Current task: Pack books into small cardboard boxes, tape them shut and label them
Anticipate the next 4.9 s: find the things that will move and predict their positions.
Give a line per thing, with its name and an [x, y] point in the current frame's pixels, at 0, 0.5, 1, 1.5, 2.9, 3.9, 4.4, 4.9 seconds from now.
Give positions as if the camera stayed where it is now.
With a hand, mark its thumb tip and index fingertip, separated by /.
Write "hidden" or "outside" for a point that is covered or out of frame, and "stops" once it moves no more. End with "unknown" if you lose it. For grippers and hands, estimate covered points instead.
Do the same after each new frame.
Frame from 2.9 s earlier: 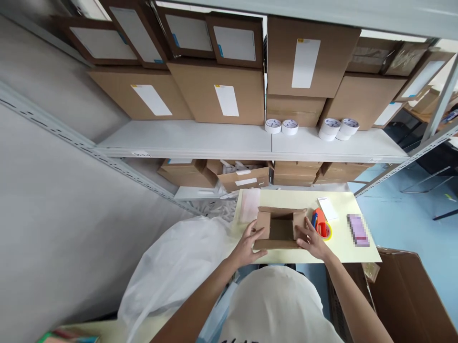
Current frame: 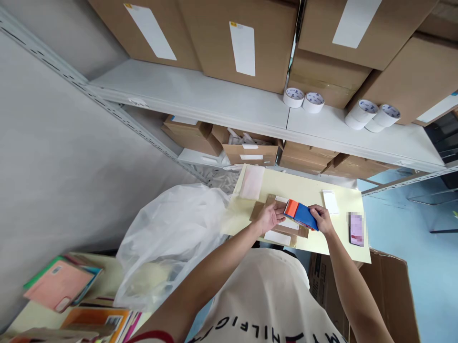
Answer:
small cardboard box: [282, 222] [282, 222] [282, 221] [283, 220] [279, 211] [280, 215] [282, 214] [284, 218]
orange and blue tape dispenser: [301, 214] [304, 218] [296, 215] [297, 215] [330, 220] [328, 228] stops
left hand: [279, 197]/[285, 207] [266, 201]/[264, 207] unknown
right hand: [310, 208]/[307, 212] [310, 212]/[309, 216] [300, 208]/[302, 214] [301, 209]/[301, 215] [325, 217]/[334, 222] [306, 229]/[318, 211] [299, 223]/[305, 206] unknown

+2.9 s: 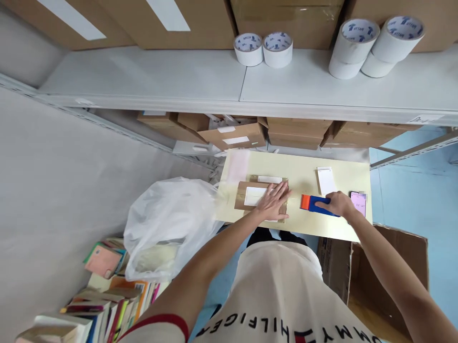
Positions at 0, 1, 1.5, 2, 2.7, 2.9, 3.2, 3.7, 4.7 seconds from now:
small cardboard box: [262, 198] [262, 202] [262, 202] [262, 207] [261, 213] [263, 210] [262, 211] [272, 207] [275, 194]
left hand: [287, 216]/[291, 193] [238, 199]/[229, 188] [234, 198]/[244, 191] [243, 192]/[252, 190] [237, 204]/[237, 203] [241, 198]/[239, 198] [242, 202]/[242, 193] [258, 229]/[252, 194] [262, 212]/[247, 186]
right hand: [312, 202]/[323, 206] [292, 214]/[304, 195] [280, 211]/[289, 191] unknown

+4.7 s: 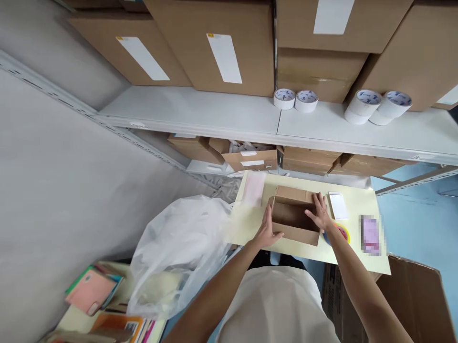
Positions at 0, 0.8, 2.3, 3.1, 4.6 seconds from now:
small cardboard box: [294, 215] [302, 219] [291, 212] [285, 209] [282, 222]
pink wrapped book: [253, 187] [255, 189] [290, 208] [283, 209] hidden
left hand: [281, 234]/[269, 206] [251, 201]/[240, 195] [283, 202]/[286, 199] [259, 208]/[260, 210] [260, 218]/[257, 204]
right hand: [305, 210]/[313, 195] [269, 228]/[268, 222] [315, 226]/[320, 212] [311, 231]/[304, 222] [300, 227]/[298, 223]

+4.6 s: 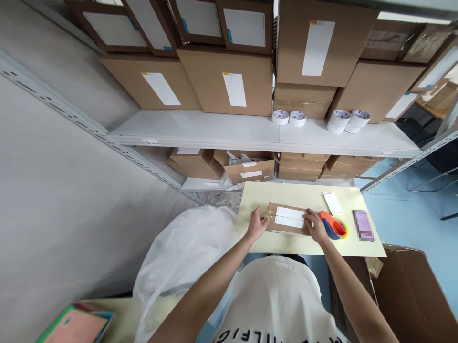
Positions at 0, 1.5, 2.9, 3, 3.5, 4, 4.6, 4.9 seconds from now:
orange and blue tape dispenser: [333, 226] [307, 213] [312, 219] [313, 219] [311, 217] [329, 222] [327, 224] [337, 212]
left hand: [268, 218]/[263, 207] [280, 220]/[284, 216] [263, 218]/[262, 211] [263, 215]/[261, 208] [287, 240]/[283, 206] [287, 235]/[284, 206] [310, 234]/[308, 221] [310, 233]/[307, 227]
right hand: [305, 218]/[303, 217] [307, 201]/[317, 212] [308, 211]/[319, 219] [308, 211]/[319, 220] [308, 210]/[320, 219] [328, 216]/[337, 223] [325, 216]/[332, 222] [319, 214]/[321, 215]

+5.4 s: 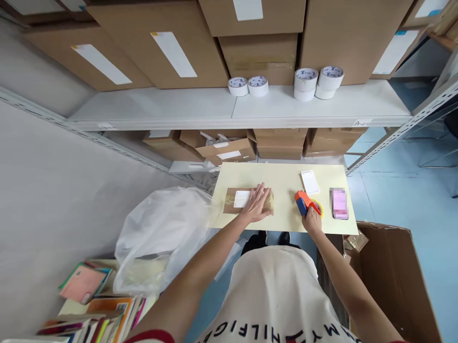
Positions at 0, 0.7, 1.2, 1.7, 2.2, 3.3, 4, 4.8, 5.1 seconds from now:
small cardboard box: [248, 201] [250, 202] [247, 196] [246, 196] [252, 194] [258, 198] [250, 198] stops
orange and blue tape dispenser: [308, 205] [305, 213] [305, 213] [306, 213] [302, 215] [273, 230] [266, 228] [275, 198] [282, 229]
left hand: [270, 211]/[267, 189] [226, 201]/[231, 196] [235, 195]/[233, 189] [254, 201]/[254, 184] [269, 198]/[271, 186] [268, 197]/[265, 198] [251, 206]/[258, 200] [259, 182]/[259, 177] [261, 181]/[257, 178]
right hand: [307, 215]/[307, 210] [266, 217]/[272, 195] [262, 197]/[267, 190] [295, 226]/[303, 218] [298, 219]/[300, 220] [282, 226]/[274, 240] [273, 222]/[267, 233] [275, 198]/[274, 188] [282, 234]/[279, 215]

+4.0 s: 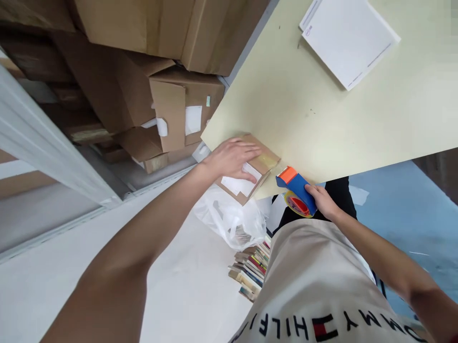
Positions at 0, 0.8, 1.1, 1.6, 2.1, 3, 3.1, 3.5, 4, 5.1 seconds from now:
small cardboard box: [247, 169] [247, 166] [249, 167] [245, 171] [246, 167] [238, 164] [238, 164] [240, 159] [230, 159] [233, 160]
orange and blue tape dispenser: [297, 191] [285, 138] [323, 177] [308, 144] [322, 150] [282, 124] [296, 138] [310, 175] [297, 122] [286, 203]
left hand: [256, 181]/[264, 156] [235, 138]/[232, 125] [235, 138]/[231, 128] [236, 155]/[216, 135] [250, 149]/[239, 138] [240, 152]/[214, 126] [239, 152]/[215, 126] [230, 150]/[203, 133] [245, 155]/[214, 129] [234, 268]/[224, 238]
right hand: [302, 183]/[302, 197] [278, 154]/[268, 129] [322, 201]/[306, 167] [305, 169]/[293, 139] [322, 175]/[303, 143] [279, 148]/[261, 123] [296, 161]/[279, 135] [309, 195]/[304, 166] [288, 142]/[275, 126] [289, 256]/[276, 238]

